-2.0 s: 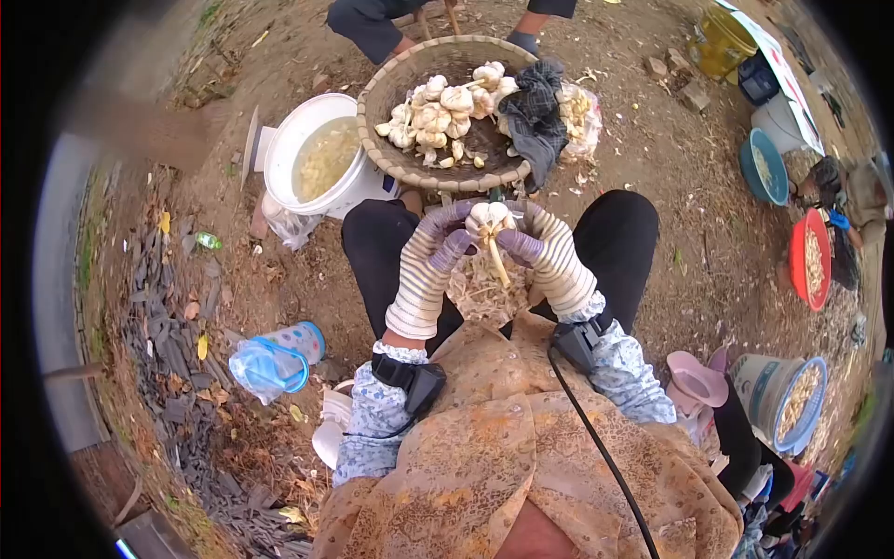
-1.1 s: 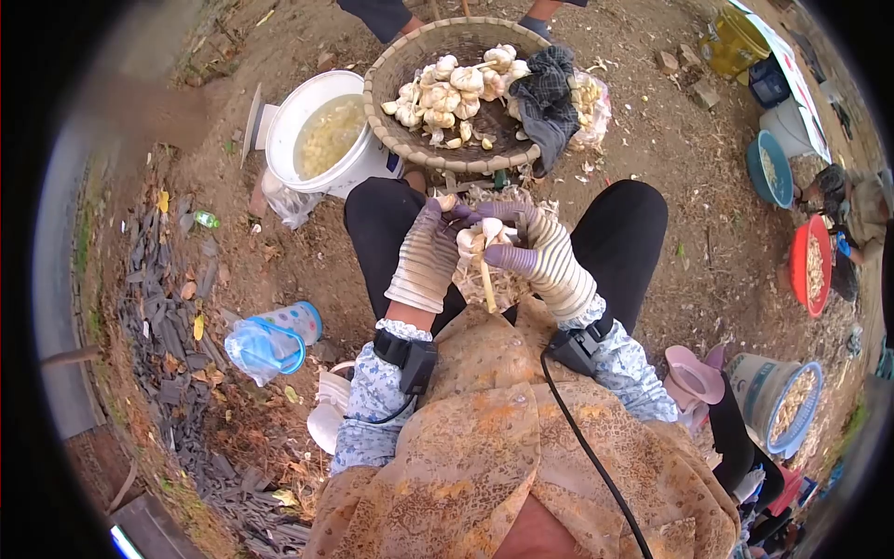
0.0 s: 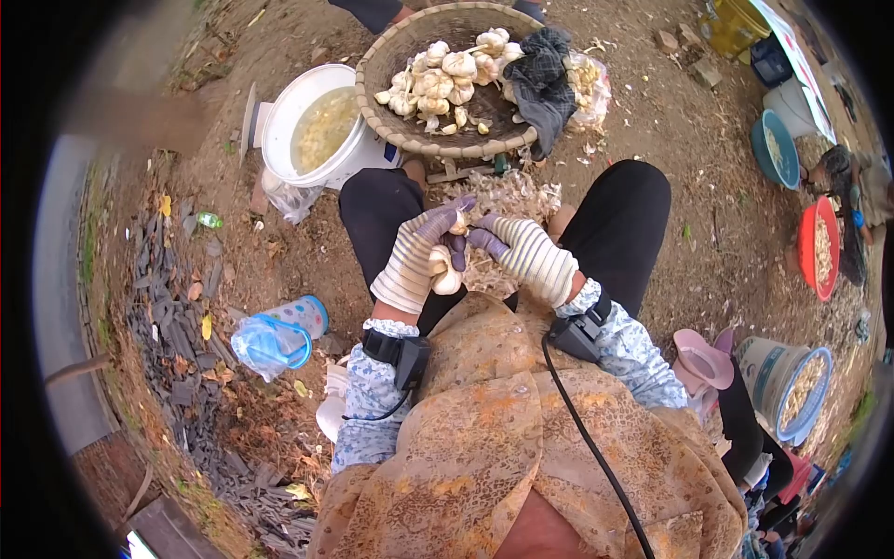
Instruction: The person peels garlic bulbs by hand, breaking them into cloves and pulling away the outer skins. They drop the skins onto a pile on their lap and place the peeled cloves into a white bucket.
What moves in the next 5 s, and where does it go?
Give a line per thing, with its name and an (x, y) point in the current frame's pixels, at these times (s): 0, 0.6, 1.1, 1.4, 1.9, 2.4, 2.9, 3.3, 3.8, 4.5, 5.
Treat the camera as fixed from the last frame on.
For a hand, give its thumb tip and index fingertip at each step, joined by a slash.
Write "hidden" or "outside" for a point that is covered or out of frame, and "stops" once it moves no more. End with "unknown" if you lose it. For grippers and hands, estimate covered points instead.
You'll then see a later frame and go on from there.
garlic bulb with long stem: (444, 273) (440, 271) (446, 278) (449, 282) (461, 271) (449, 271) (446, 274) (443, 276) (440, 278) (463, 271) (450, 271)
garlic clove: (460, 221) (443, 214) (462, 230) (458, 225) (468, 219) (457, 217) (466, 226) (460, 224) (456, 223) (478, 220) (457, 215)
small metal knife: (475, 226) (479, 215) (483, 206) (485, 200) (492, 192) (507, 190) (483, 222) (482, 221) hidden hidden hidden
left hand: (455, 215)/(469, 204) (455, 218)/(460, 205) (463, 240)/(468, 212) (475, 236)/(471, 204) (456, 215)/(476, 214) (465, 230)/(466, 208) (468, 239)/(473, 211) (464, 237)/(459, 214) (463, 235)/(460, 217) (472, 215)/(474, 214) (461, 214)/(465, 212)
right hand: (475, 236)/(473, 230) (487, 227)/(484, 241) (484, 231)/(494, 225) (486, 210)/(487, 215) (484, 212)/(480, 218) (506, 199)/(503, 209) (483, 233)/(481, 231) (484, 230)/(488, 252) (487, 225)/(487, 231) (484, 233)/(484, 237) (487, 218)/(485, 218)

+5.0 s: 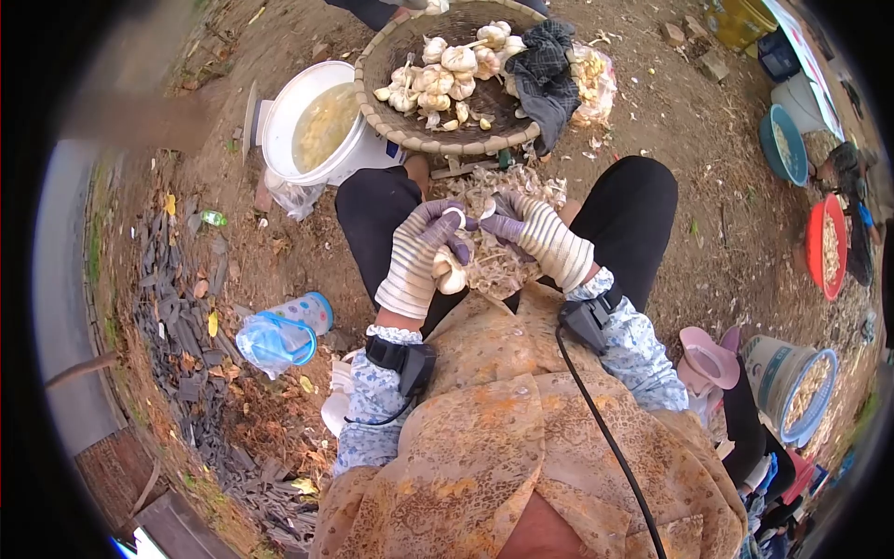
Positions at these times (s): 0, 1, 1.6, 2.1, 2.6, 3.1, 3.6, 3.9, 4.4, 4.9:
garlic bulb with long stem: (448, 274) (433, 284) (446, 286) (440, 275) (456, 278) (451, 279) (286, 174) (390, 197) (464, 238) (466, 260)
garlic clove: (455, 217) (453, 222) (465, 225) (443, 212) (469, 223) (470, 229) hidden hidden hidden hidden
small metal knife: hidden hidden (489, 201) (488, 201) (493, 202) (532, 182) (521, 181) (514, 180) (503, 179) (517, 179)
left hand: (459, 215)/(464, 212) (454, 235)/(457, 215) (464, 237)/(470, 222) (434, 221)/(447, 201) (454, 220)/(472, 223) (456, 219)/(473, 225) (256, 159)/(273, 152) (367, 158)/(382, 153) (455, 177)/(464, 178) (473, 197)/(492, 194)
right hand: (486, 219)/(485, 219) (483, 228)/(489, 233) (488, 222)/(486, 229) (479, 228)/(479, 220) (481, 226)/(480, 229) (510, 201)/(501, 206) (506, 206)/(507, 193) (443, 222)/(449, 193) (490, 187)/(479, 202) (492, 182)/(483, 178)

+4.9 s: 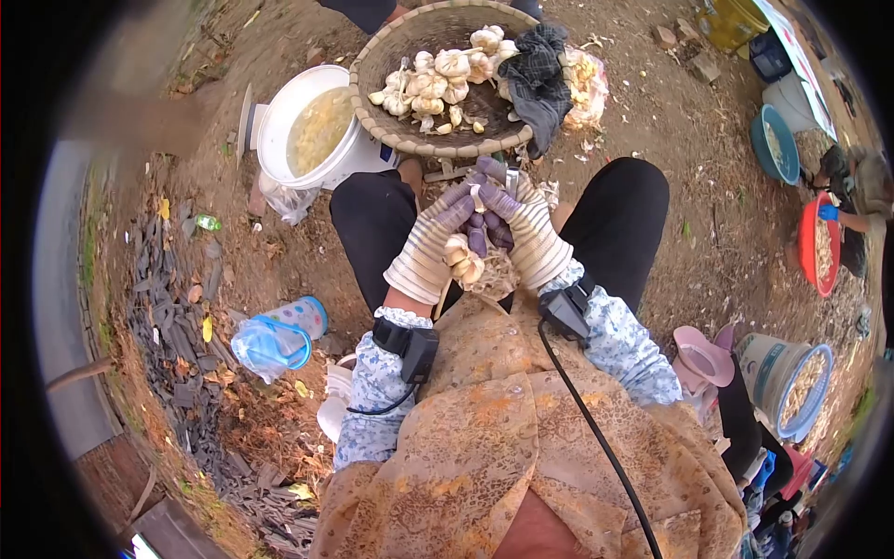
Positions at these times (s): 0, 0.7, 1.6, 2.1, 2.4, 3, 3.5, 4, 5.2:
garlic bulb with long stem: (462, 260) (449, 264) (440, 279) (448, 277) (447, 279) hidden hidden (456, 278) (410, 250)
garlic clove: (476, 197) (464, 209) (463, 234) (472, 225) (466, 226) (463, 237) (461, 246) (473, 225) (413, 187)
small metal knife: (511, 180) hidden hidden hidden hidden hidden (473, 239) (497, 204) hidden
left hand: (469, 198)/(487, 195) (458, 202)/(466, 206) (460, 218)/(466, 228) (465, 215)/(481, 214) (451, 209)/(476, 218) (462, 246)/(463, 229) (470, 262)/(473, 246) (485, 236)/(480, 202) (396, 185)/(426, 175)
right hand: (487, 183)/(478, 180) (472, 222)/(466, 211) (475, 247)/(475, 236) (479, 235)/(473, 245) (482, 236)/(474, 251) (472, 248)/(484, 238) (484, 241)/(478, 251) (490, 217)/(483, 224) (506, 225)/(512, 207)

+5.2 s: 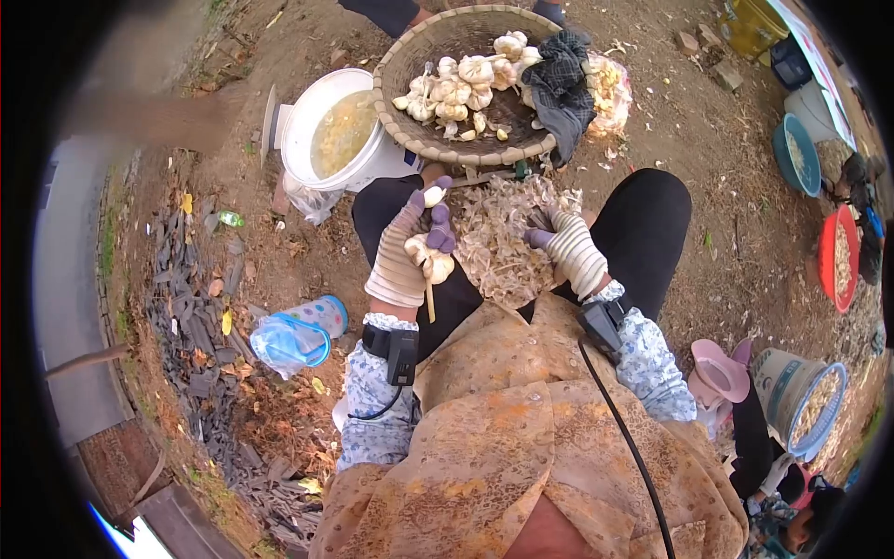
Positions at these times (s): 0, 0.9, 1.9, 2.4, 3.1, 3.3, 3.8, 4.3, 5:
garlic bulb with long stem: (430, 259) (369, 208) (450, 208) (470, 227) (487, 265) (481, 259) (484, 266) (485, 267) (474, 279)
garlic clove: (434, 196) (354, 150) hidden hidden hidden hidden hidden hidden hidden
garlic clove: hidden hidden hidden hidden (507, 217) (498, 212) (494, 219) (495, 225) (496, 236)
left hand: (417, 194)/(448, 184) (348, 161)/(370, 138) (442, 163)/(449, 165) (449, 167)/(475, 185) (490, 214)/(503, 232) (490, 209)/(502, 220) (486, 208)/(492, 212) (488, 211)/(494, 215) (486, 222)/(503, 229)
right hand: (527, 235)/(534, 217) (510, 237)/(511, 232) (465, 228)/(463, 190) (477, 251)/(468, 207) (513, 206)/(504, 201) (509, 204)/(506, 190) (500, 235)/(500, 228) (508, 243)/(500, 231) (509, 242)/(499, 253)

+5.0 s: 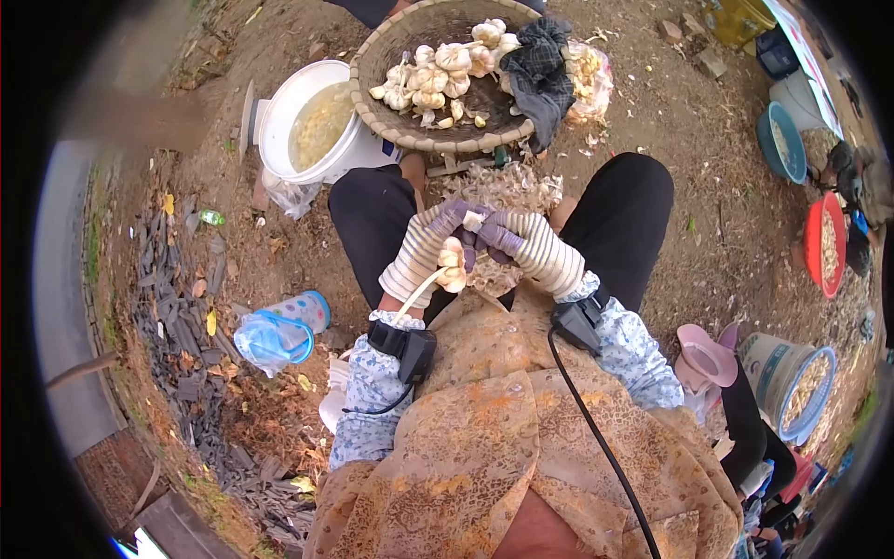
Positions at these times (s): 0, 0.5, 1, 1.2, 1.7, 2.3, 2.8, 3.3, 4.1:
garlic bulb with long stem: (451, 266) (450, 266) (449, 267) (449, 267) (461, 259) (439, 250) (430, 197) (459, 206) (480, 221)
garlic clove: (472, 221) (462, 216) (459, 222) (462, 217) (474, 209) (455, 195) hidden hidden hidden
small metal knife: hidden hidden (475, 216) (487, 199) (503, 190) (532, 175) hidden hidden hidden
left hand: (462, 207)/(479, 215) (466, 223)/(465, 206) (462, 236)/(463, 212) (475, 228)/(473, 206) (463, 208)/(478, 205) (446, 195)/(462, 190) (418, 148)/(430, 153) (442, 160)/(452, 181) (485, 191)/(490, 184)
right hand: (486, 227)/(476, 238) (480, 229)/(481, 232) (483, 226)/(488, 227) (482, 210)/(475, 220) (493, 209)/(493, 220) (521, 192)/(511, 201) (448, 227)/(448, 199) (462, 219)/(468, 198) (496, 197)/(492, 201)

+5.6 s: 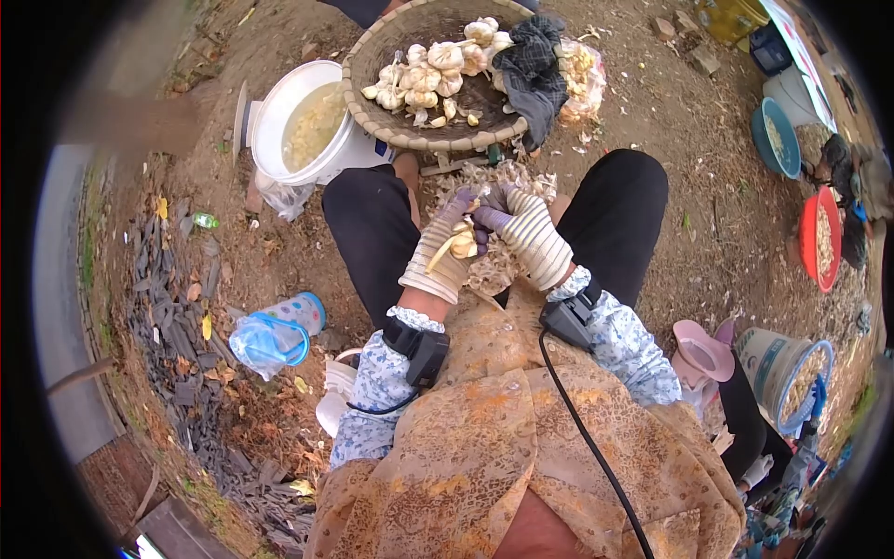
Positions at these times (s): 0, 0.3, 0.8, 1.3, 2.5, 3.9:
garlic bulb with long stem: (464, 242) (459, 243) (454, 245) (451, 255) (439, 263) (441, 273)
garlic clove: (475, 204) (470, 207) (462, 213) (466, 225) (468, 225) (453, 221)
left hand: (466, 197)/(474, 205) (462, 194)/(469, 197) (455, 197)/(460, 205) (463, 209)/(466, 215) (456, 217)/(475, 217) (454, 232)/(461, 207)
right hand: (477, 210)/(478, 209) (475, 211)/(474, 210) (467, 230)/(470, 214) (470, 235)/(481, 230) (476, 237)/(470, 248) (474, 233)/(478, 229)

